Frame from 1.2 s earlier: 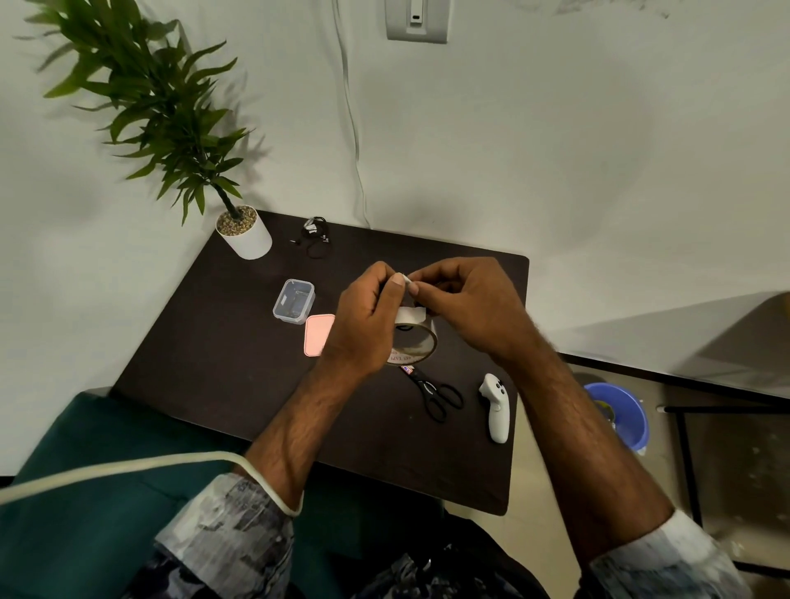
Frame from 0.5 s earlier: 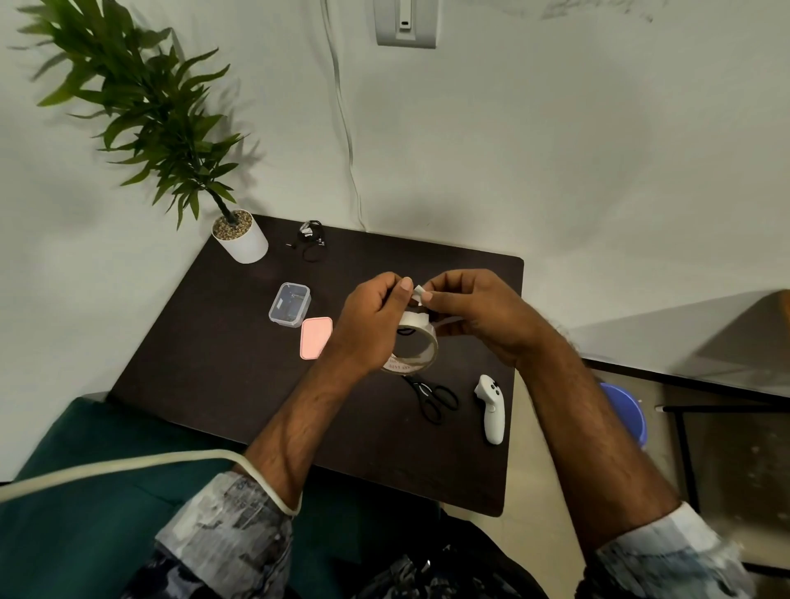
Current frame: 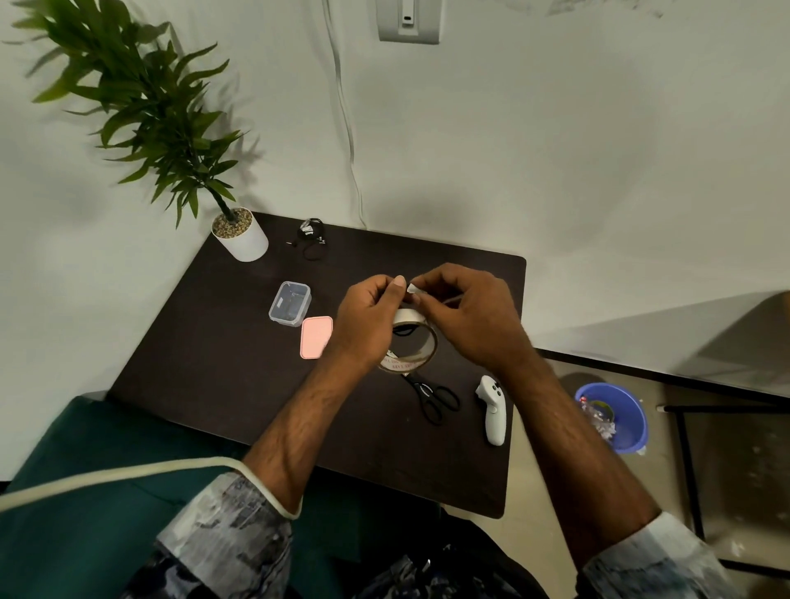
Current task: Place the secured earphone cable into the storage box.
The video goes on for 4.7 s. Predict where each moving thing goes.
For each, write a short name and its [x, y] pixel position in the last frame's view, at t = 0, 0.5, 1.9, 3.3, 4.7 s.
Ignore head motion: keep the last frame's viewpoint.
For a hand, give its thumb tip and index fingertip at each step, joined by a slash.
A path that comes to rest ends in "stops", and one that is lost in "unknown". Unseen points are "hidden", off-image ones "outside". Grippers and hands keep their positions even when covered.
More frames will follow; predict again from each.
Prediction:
roll of tape: [409, 341] [407, 356] [358, 369] hidden [363, 366]
coiled black earphone cable: [410, 306] [405, 320] [426, 319] [404, 341] [320, 304]
left hand: [400, 277]/[412, 297] [396, 288]/[404, 304] [315, 352]/[349, 359] [378, 321]/[406, 332] [310, 301]/[317, 296]
right hand: [416, 293]/[415, 284] [411, 300]/[409, 297] [439, 302]/[435, 298] [418, 326]/[408, 322] [332, 298]/[322, 299]

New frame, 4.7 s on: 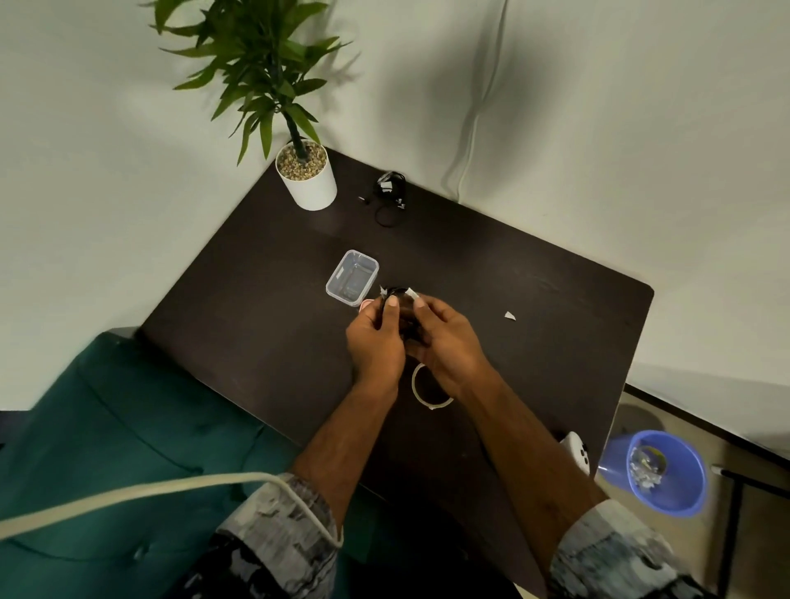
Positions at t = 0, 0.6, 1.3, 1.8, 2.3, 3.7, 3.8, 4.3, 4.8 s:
coiled black earphone cable: [401, 309] [393, 300] [411, 303] [395, 286] [382, 304] [356, 330] [358, 330] [374, 340] hidden
clear plastic storage box: [352, 277] [352, 277] [364, 268] [391, 287] [386, 299] [355, 325] [357, 325] [377, 335] [393, 339]
pink box lid: [367, 308] [367, 308] [367, 308] [367, 308] [367, 308] [394, 327] [398, 325] [404, 315] [399, 333]
left hand: [391, 302]/[400, 298] [385, 290]/[386, 283] [376, 295]/[346, 268] [403, 319]/[374, 294] [401, 329]/[364, 304] [369, 351]/[335, 324] [369, 350]/[334, 322] [386, 359]/[360, 318] [379, 342]/[365, 325]
right hand: [419, 304]/[405, 301] [395, 306]/[386, 301] [416, 306]/[408, 299] [396, 289]/[399, 283] [397, 292]/[398, 304] [391, 359]/[394, 321] [394, 354]/[396, 323] [430, 309]/[435, 303] [425, 324]/[428, 322]

